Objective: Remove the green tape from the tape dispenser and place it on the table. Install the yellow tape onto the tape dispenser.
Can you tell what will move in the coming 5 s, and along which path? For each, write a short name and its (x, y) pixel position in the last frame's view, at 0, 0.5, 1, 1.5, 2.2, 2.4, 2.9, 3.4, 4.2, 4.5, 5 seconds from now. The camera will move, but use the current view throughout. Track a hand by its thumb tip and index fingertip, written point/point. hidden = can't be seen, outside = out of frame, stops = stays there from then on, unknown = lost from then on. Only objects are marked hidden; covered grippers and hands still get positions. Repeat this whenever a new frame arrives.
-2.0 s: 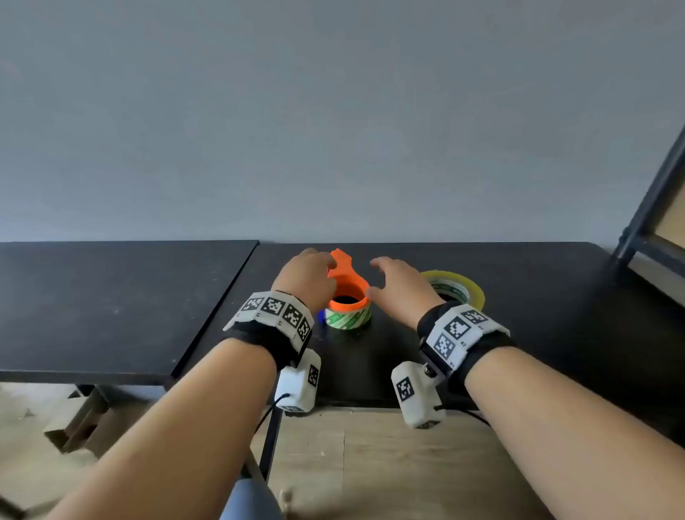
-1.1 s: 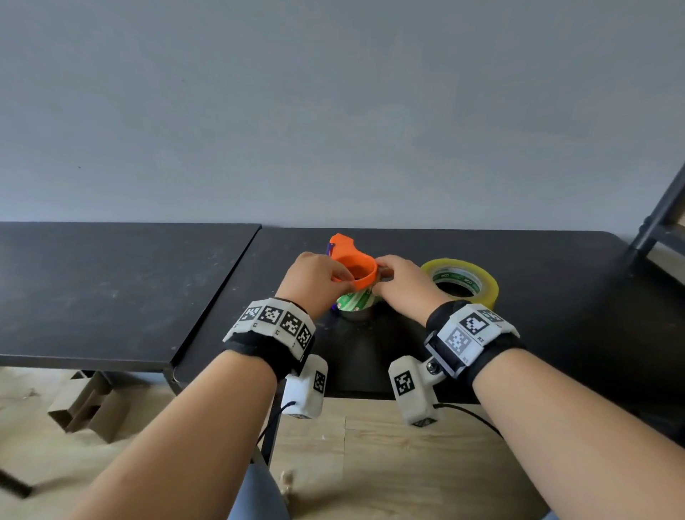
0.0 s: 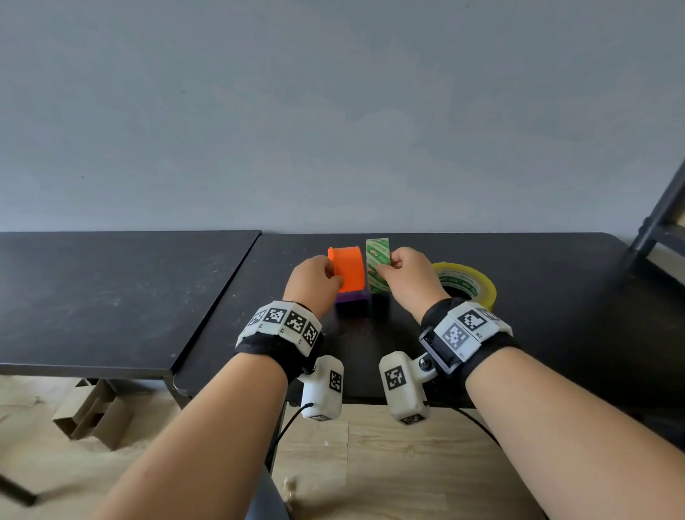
orange and purple tape dispenser: (349, 274) (336, 270) (347, 286) stops
green tape roll: (378, 265) (375, 255) (376, 247) (493, 245) (536, 281) (547, 290) stops
yellow tape roll: (459, 286) (459, 286) (459, 286) (459, 286) (459, 286) (459, 286) (450, 289) (367, 248) (329, 274) (336, 273) (342, 275)
left hand: (337, 277)/(335, 278) (333, 299)/(302, 263) (321, 279)/(325, 253) (437, 265)/(432, 240) (432, 279)/(430, 258) (426, 287)/(415, 280) (419, 284)/(417, 287) (335, 250)/(343, 241) (311, 272)/(301, 280) (315, 270)/(308, 276) (318, 273)/(314, 279)
right hand: (378, 262)/(381, 266) (382, 262)/(383, 251) (387, 259)/(384, 244) (516, 261)/(502, 241) (526, 276)/(518, 265) (494, 284)/(496, 282) (469, 289)/(480, 294) (404, 249)/(400, 254) (362, 273)/(356, 275) (370, 266)/(364, 262) (353, 270)/(367, 257)

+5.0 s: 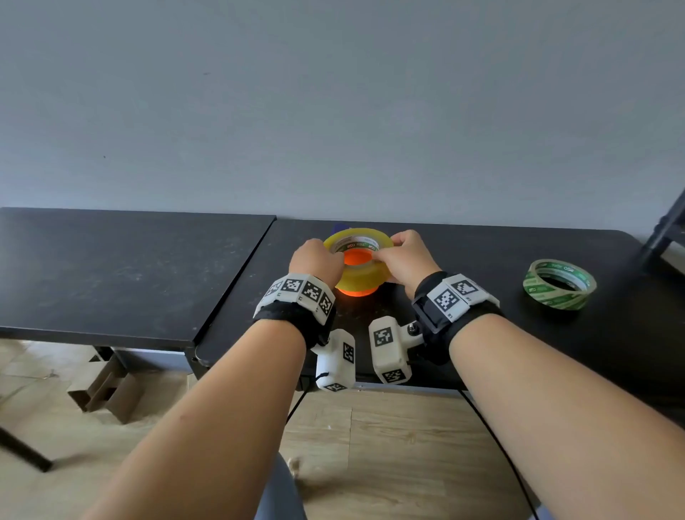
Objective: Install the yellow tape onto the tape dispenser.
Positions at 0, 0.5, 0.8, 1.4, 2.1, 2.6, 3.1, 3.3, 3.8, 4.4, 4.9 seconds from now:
orange and purple tape dispenser: (358, 264) (358, 264) (358, 255) (365, 254) (428, 247) (430, 266) (428, 229) (429, 229) (428, 229) (427, 238) (423, 251)
yellow tape roll: (359, 258) (358, 275) (358, 276) (363, 273) (417, 255) (444, 260) (436, 253) (437, 255) (437, 256) (438, 254) (439, 247)
left hand: (335, 256)/(330, 262) (334, 261)/(322, 253) (332, 263)/(323, 260) (324, 271)/(329, 280) (405, 224)/(407, 233) (429, 230)/(425, 228) (425, 240)/(413, 233) (427, 239)/(415, 233) (428, 237)/(415, 233) (426, 226)/(419, 222) (429, 229)/(416, 217)
right hand: (370, 254)/(383, 242) (391, 260)/(384, 249) (385, 259)/(388, 234) (385, 264)/(397, 268) (440, 269)/(434, 264) (454, 224)/(450, 247) (444, 240)/(437, 248) (446, 234)/(440, 245) (445, 236)/(446, 240) (444, 232)/(435, 245) (442, 244)/(436, 252)

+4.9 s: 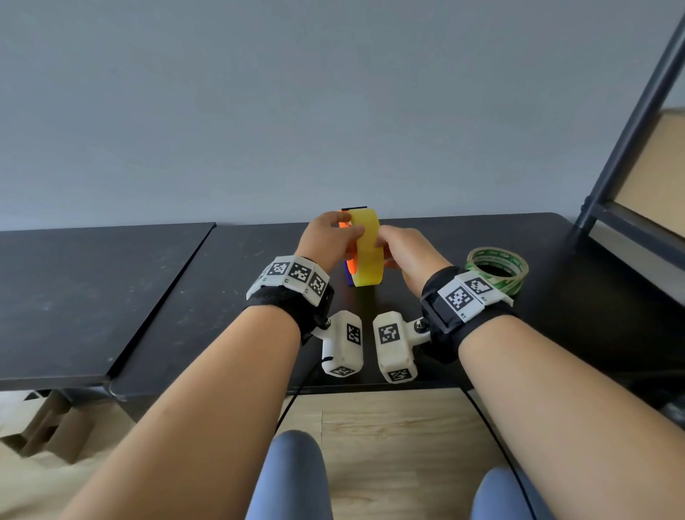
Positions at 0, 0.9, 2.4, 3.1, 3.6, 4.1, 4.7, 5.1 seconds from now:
orange and purple tape dispenser: (352, 252) (354, 267) (355, 259) stops
left hand: (361, 227)/(351, 215) (362, 238)/(365, 245) (360, 227)/(356, 223) stops

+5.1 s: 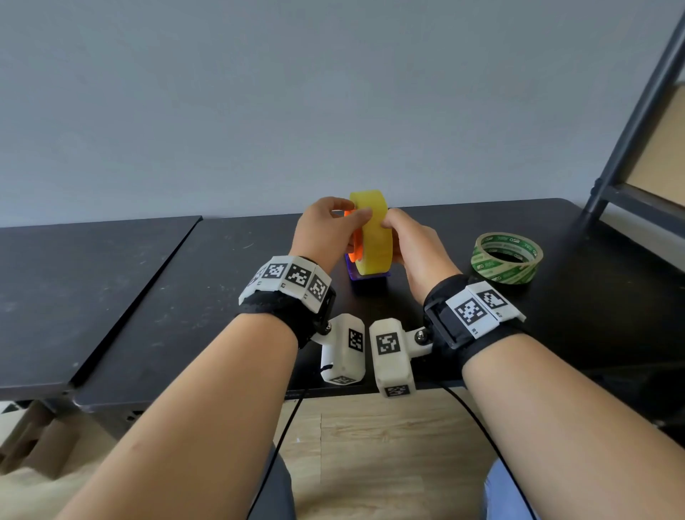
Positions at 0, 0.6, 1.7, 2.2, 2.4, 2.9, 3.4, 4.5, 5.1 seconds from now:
left hand: (368, 205)/(356, 204) (365, 204)/(354, 205) (367, 204)/(358, 204) (357, 202)/(364, 186) (367, 215)/(366, 187) (362, 203)/(361, 184) (376, 221)/(364, 181) (370, 217)/(361, 185) (363, 200)/(354, 188)
right hand: (377, 219)/(372, 230) (379, 231)/(374, 241) (379, 232)/(376, 234) (370, 229)/(369, 227) (378, 230)/(372, 233) (381, 243)/(378, 242) (384, 232)/(377, 235) (383, 231)/(378, 236) (380, 242)/(374, 241)

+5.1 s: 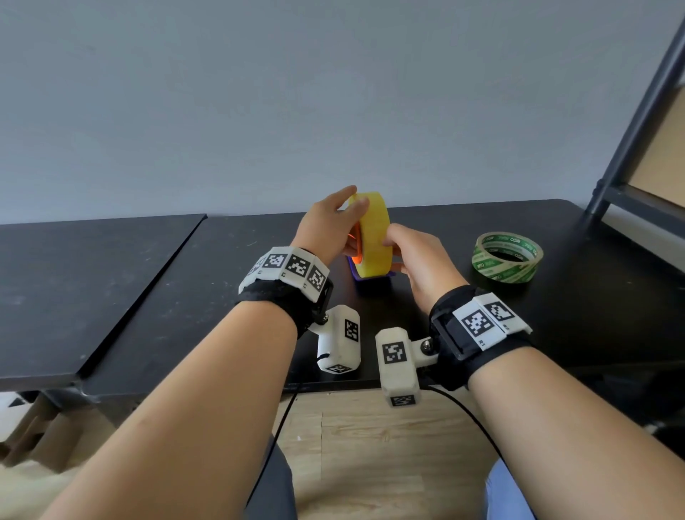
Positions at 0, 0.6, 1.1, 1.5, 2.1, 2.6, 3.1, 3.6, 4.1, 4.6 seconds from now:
left hand: (365, 199)/(356, 187) (372, 211)/(350, 189) (369, 205)/(351, 189) (368, 212)/(350, 190) (368, 202)/(358, 185) (367, 205)/(360, 190) (351, 212)/(358, 191) (379, 242)/(354, 187) (368, 245)/(366, 231) (373, 248)/(369, 229)
right hand: (381, 241)/(375, 240) (383, 233)/(379, 237) (381, 243)/(377, 241) (376, 231)/(373, 238) (380, 237)/(372, 236) (378, 229)/(372, 232) (382, 218)/(377, 227) (385, 224)/(378, 212) (377, 216)/(371, 213) (374, 217)/(367, 214)

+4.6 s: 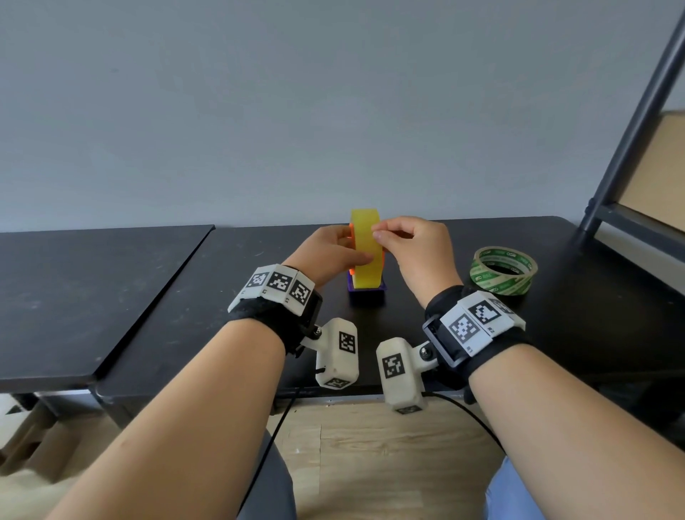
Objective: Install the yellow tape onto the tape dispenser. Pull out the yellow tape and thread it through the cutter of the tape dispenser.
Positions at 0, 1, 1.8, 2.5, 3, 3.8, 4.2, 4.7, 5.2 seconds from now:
orange and purple tape dispenser: (353, 268) (357, 261) (373, 261) (392, 254) (398, 259) (388, 229) (384, 226) stops
yellow tape roll: (366, 249) (370, 253) (359, 254) (374, 258) (377, 264) (367, 262) stops
left hand: (376, 259)/(372, 241) (366, 282)/(369, 256) (352, 252)/(364, 245) (361, 287)/(379, 258) (369, 252)/(383, 255) (369, 233)/(374, 243) (374, 229)/(374, 246) (386, 221)/(377, 245) (380, 216)/(370, 247)
right hand: (378, 230)/(371, 228) (395, 206)/(387, 206) (406, 231)/(391, 208) (406, 229)/(408, 228) (420, 252)/(416, 228) (410, 223)/(410, 195) (392, 203)/(393, 185) (403, 205)/(399, 208) (392, 213)/(387, 210)

